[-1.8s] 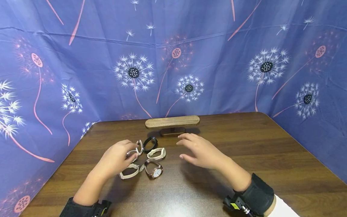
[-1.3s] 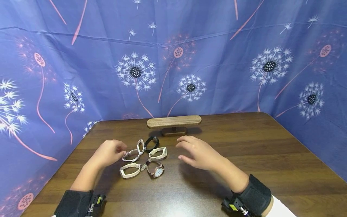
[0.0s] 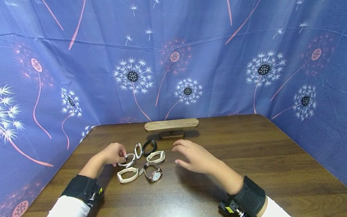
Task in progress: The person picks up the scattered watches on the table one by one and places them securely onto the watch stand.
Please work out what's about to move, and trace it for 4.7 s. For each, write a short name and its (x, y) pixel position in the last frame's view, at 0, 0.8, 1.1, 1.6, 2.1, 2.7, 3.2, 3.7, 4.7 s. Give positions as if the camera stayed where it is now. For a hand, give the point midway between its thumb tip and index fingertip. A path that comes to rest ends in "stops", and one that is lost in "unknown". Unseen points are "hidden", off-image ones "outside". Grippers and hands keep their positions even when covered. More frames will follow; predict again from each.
small white watch with thin strap: (127, 160) (137, 150) (147, 149) (159, 145) (164, 146) (168, 147) (168, 138) (166, 137) (143, 127)
left hand: (126, 161) (134, 149) (145, 146) (156, 141) (162, 140) (168, 141) (170, 136) (171, 137) (146, 128)
right hand: (177, 157) (178, 156) (177, 153) (174, 148) (173, 144) (172, 148) (175, 146) (173, 146) (195, 117)

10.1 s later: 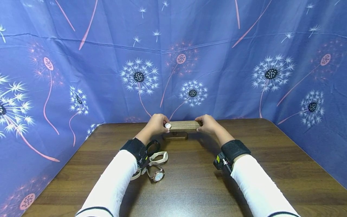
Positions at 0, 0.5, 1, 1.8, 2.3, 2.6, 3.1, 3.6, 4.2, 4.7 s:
left hand: (172, 128) (177, 128) (177, 129) (175, 129) (175, 129) (169, 127) (155, 135) (153, 141) stops
right hand: (199, 126) (199, 125) (199, 126) (199, 127) (199, 127) (197, 125) (179, 142) (169, 155) (167, 158) (170, 153)

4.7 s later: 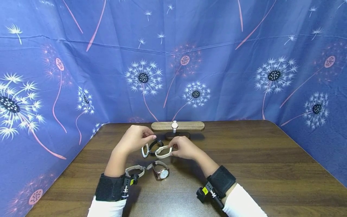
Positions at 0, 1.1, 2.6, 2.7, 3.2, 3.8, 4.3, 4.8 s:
cream watch with white dial: (164, 152) (178, 143) (181, 132) (181, 131) (188, 131) (207, 124) stops
left hand: (157, 138) (178, 149) (180, 138) (181, 139) (161, 130) (155, 125) stops
right hand: (173, 152) (182, 143) (179, 132) (181, 132) (190, 131) (210, 122) stops

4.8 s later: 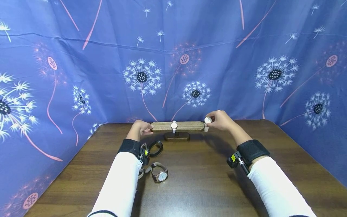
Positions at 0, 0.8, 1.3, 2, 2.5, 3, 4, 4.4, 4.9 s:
cream watch with white dial: (208, 123) (201, 125) (197, 126) (195, 126) (192, 126) (187, 126) (181, 126) stops
right hand: (209, 122) (203, 124) (198, 125) (198, 127) (195, 127) (190, 127) (184, 127) stops

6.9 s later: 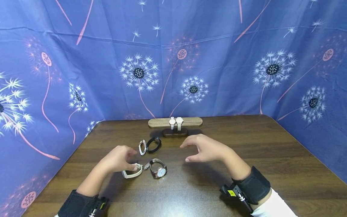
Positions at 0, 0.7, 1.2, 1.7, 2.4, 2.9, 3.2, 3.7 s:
cream watch with large cream dial: (132, 171) (132, 170) (135, 149) (173, 127) (178, 125) (179, 125) (177, 127) (165, 123)
left hand: (138, 165) (129, 174) (135, 151) (177, 124) (183, 122) (184, 124) (183, 127) (170, 123)
right hand: (186, 156) (188, 156) (184, 154) (180, 131) (183, 127) (184, 126) (183, 129) (192, 121)

